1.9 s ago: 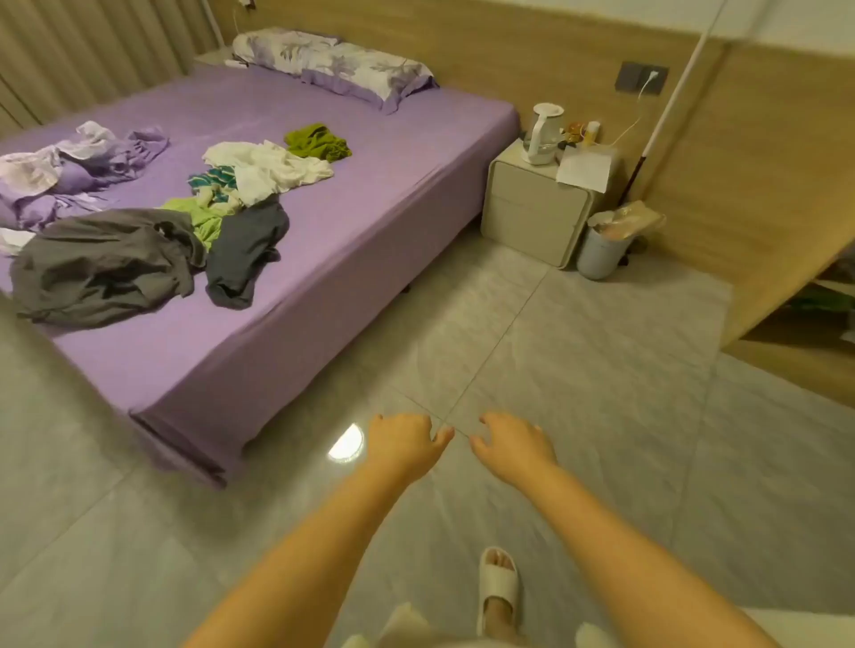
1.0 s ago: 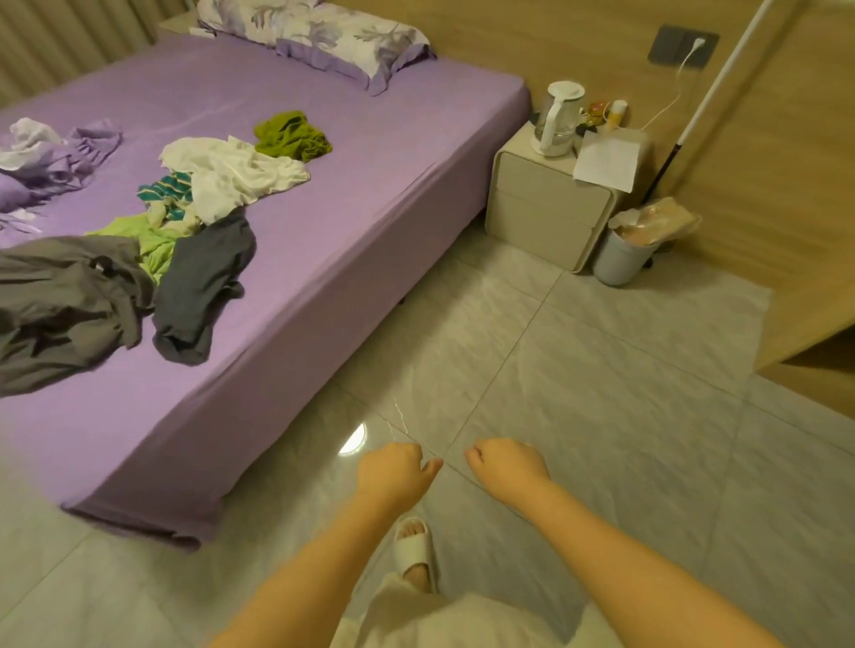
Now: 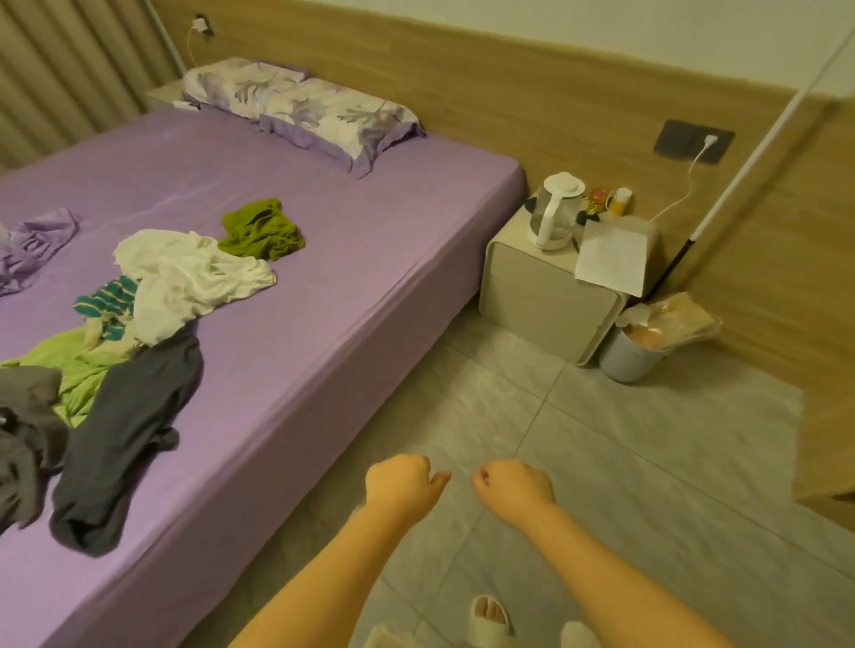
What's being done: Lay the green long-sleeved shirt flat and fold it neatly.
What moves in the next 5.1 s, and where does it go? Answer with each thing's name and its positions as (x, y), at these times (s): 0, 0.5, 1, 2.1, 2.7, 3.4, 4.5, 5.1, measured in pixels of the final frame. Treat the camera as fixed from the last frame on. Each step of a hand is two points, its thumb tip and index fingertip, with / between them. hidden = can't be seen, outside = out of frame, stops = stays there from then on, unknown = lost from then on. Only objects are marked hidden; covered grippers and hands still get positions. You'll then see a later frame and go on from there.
olive green long-sleeved shirt: (261, 230) (261, 230) (261, 230) (261, 230) (261, 230) (261, 230) (247, 201) (240, 106)
left hand: (446, 467)/(420, 485) (418, 372)/(399, 390) (400, 312)/(388, 321) (372, 236)/(368, 251) (324, 211)/(319, 227) (284, 200)/(281, 216) (240, 184)/(241, 188) (213, 77)/(206, 76)
right hand: (480, 469)/(493, 490) (449, 366)/(456, 374) (429, 292)/(437, 299) (395, 215)/(401, 222) (344, 194)/(348, 202) (297, 193)/(303, 199) (253, 200)/(251, 197) (219, 76)/(214, 73)

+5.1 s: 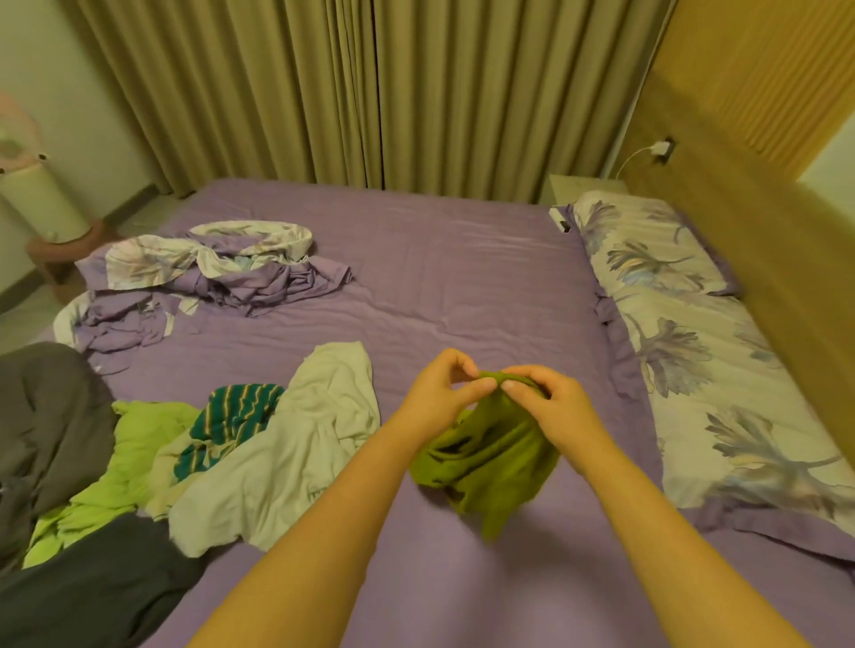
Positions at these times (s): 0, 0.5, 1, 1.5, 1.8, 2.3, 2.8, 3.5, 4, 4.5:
olive green long-sleeved shirt: (488, 452) (572, 459) (624, 488) (611, 482) (604, 501) (585, 500) (597, 484) outside outside (474, 635)
left hand: (490, 381)/(476, 377) (584, 359)/(589, 337) (554, 438)/(540, 419) (560, 410)/(520, 362) (510, 379)/(518, 371) (503, 292)/(508, 296) (509, 258)/(497, 273) (367, 441)/(351, 424) (409, 501)/(395, 500) (418, 480)/(413, 480)
right hand: (503, 385)/(498, 378) (629, 309)/(606, 306) (802, 287)/(788, 265) (809, 333)/(820, 332) (848, 323)/(821, 329) outside outside outside (688, 549)/(682, 567) (564, 505)/(560, 503)

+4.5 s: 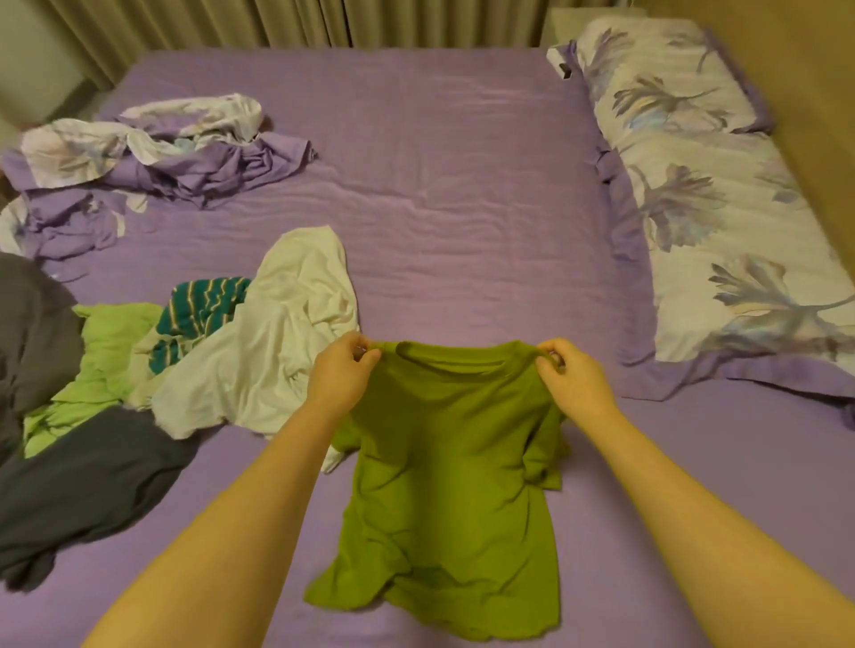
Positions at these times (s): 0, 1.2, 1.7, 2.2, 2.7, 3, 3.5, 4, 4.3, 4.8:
olive green long-sleeved shirt: (448, 484) (456, 440) (420, 442) (412, 430) (415, 428) (414, 430) (411, 431) (444, 461) (461, 452) (481, 442)
left hand: (377, 345)/(374, 347) (449, 305)/(453, 294) (530, 335)/(542, 324) (544, 319)/(535, 315) (570, 374)/(565, 367) (578, 386)/(565, 365) (566, 379)/(558, 359) (476, 376)/(464, 360) (410, 362)/(397, 351) (356, 367)/(351, 352)
right hand: (538, 359)/(534, 358) (511, 321)/(530, 309) (543, 382)/(544, 389) (583, 381)/(603, 376) (593, 376)/(608, 369) (616, 388)/(630, 375) (582, 402)/(582, 390) (530, 395)/(533, 384) (437, 382)/(440, 366) (397, 381)/(401, 349)

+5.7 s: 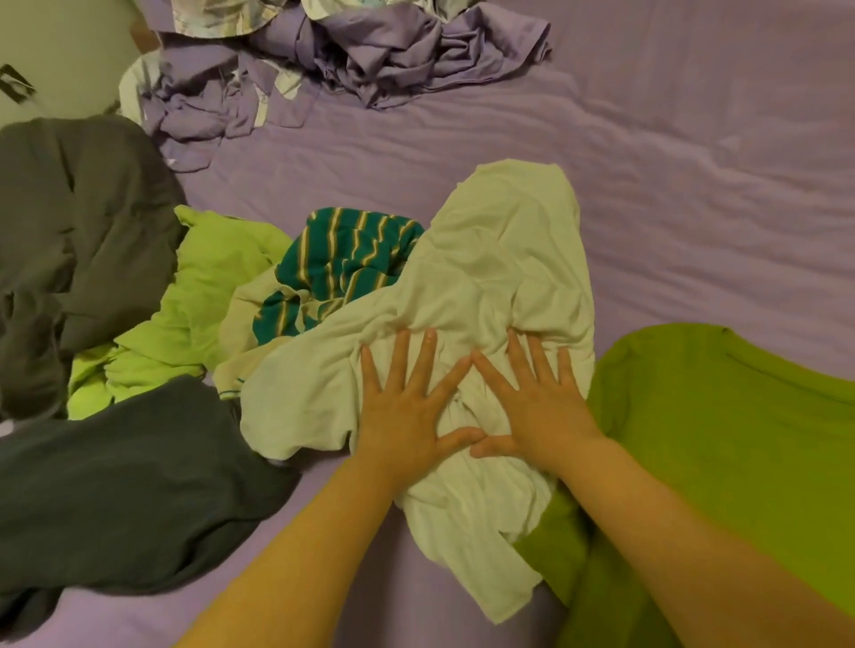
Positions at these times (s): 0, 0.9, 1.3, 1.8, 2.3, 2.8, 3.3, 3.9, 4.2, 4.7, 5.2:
olive green long-sleeved shirt: (735, 534) (735, 534) (779, 586) (750, 624) (752, 607) (734, 575) stops
white garment: (454, 361) (401, 273) (394, 260) stops
teal and yellow striped garment: (337, 265) (292, 196) stops
left hand: (479, 421)/(460, 350) (415, 293)/(399, 243) (488, 386)/(487, 360) (610, 457)/(599, 451) (529, 415)/(510, 405) (505, 376)/(493, 354) (493, 354)/(495, 355) (500, 321)/(493, 331) (507, 322)/(485, 322) (456, 325)/(428, 342) (462, 359)/(435, 374)
right hand: (464, 447)/(479, 342) (409, 305)/(430, 265) (579, 378)/(590, 394) (625, 445)/(633, 392) (638, 438)/(626, 386) (606, 365)/(608, 351) (609, 334)/(605, 333) (625, 332)/(627, 329) (621, 340)/(624, 342) (578, 401)/(602, 366) (507, 416)/(527, 391)

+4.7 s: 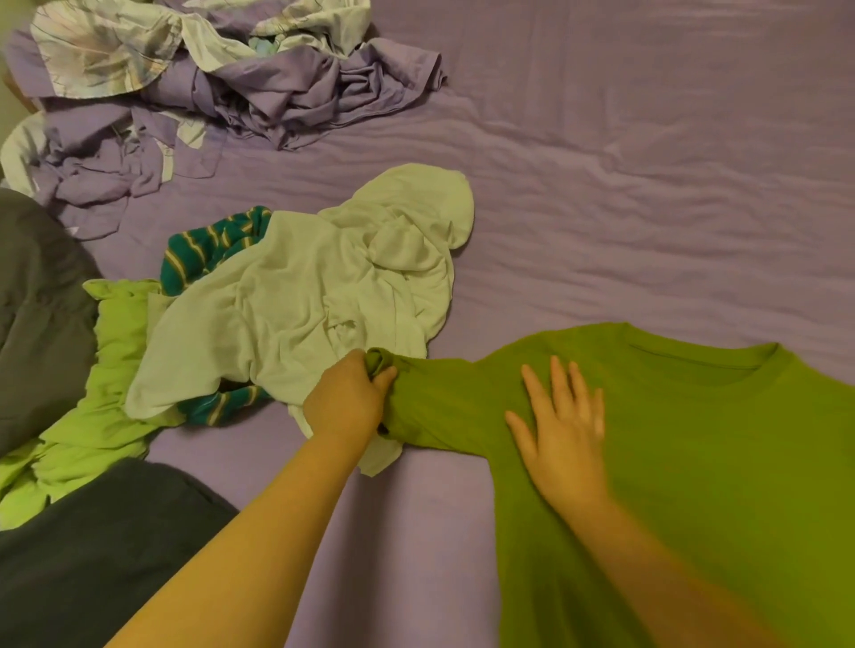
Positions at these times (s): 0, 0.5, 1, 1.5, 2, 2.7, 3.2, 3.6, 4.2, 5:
olive green long-sleeved shirt: (675, 528) (677, 534) (681, 535) (706, 565) (666, 590) (661, 552) (670, 571) (659, 557) (621, 543) (613, 539)
left hand: (392, 359)/(367, 382) (400, 394)/(378, 411) (384, 436)/(385, 426) (341, 489)/(349, 471) outside/(533, 561) outside outside outside outside outside
right hand: (512, 410)/(529, 372) (450, 437)/(468, 407) (478, 485)/(478, 434) (499, 525)/(513, 470) outside outside outside outside outside outside

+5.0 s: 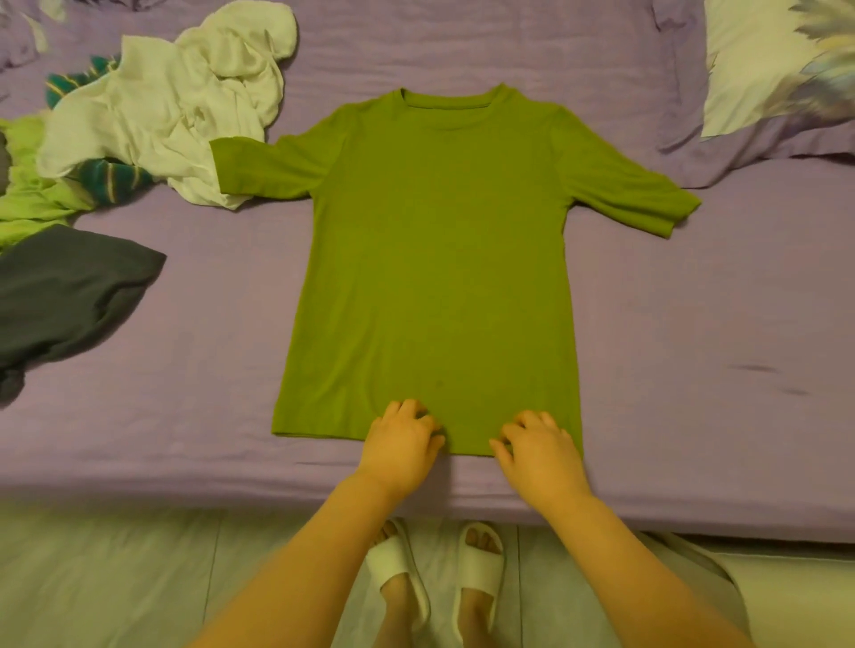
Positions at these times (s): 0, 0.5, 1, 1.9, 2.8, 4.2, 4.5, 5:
olive green long-sleeved shirt: (437, 267) (431, 283) (431, 283) (412, 281) (426, 285) (476, 266) stops
left hand: (441, 432)/(432, 426) (471, 316)/(467, 300) (519, 214)/(514, 200) (573, 168)/(565, 142) (507, 112)/(500, 121) (248, 153)/(244, 129) (239, 151)/(228, 151) (341, 80)/(357, 103)
right hand: (498, 464)/(511, 457) (509, 360)/(516, 325) (574, 242)/(584, 228) (622, 148)/(640, 150) (561, 144)/(565, 152) (313, 177)/(314, 147) (315, 181)/(319, 148) (350, 108)/(376, 138)

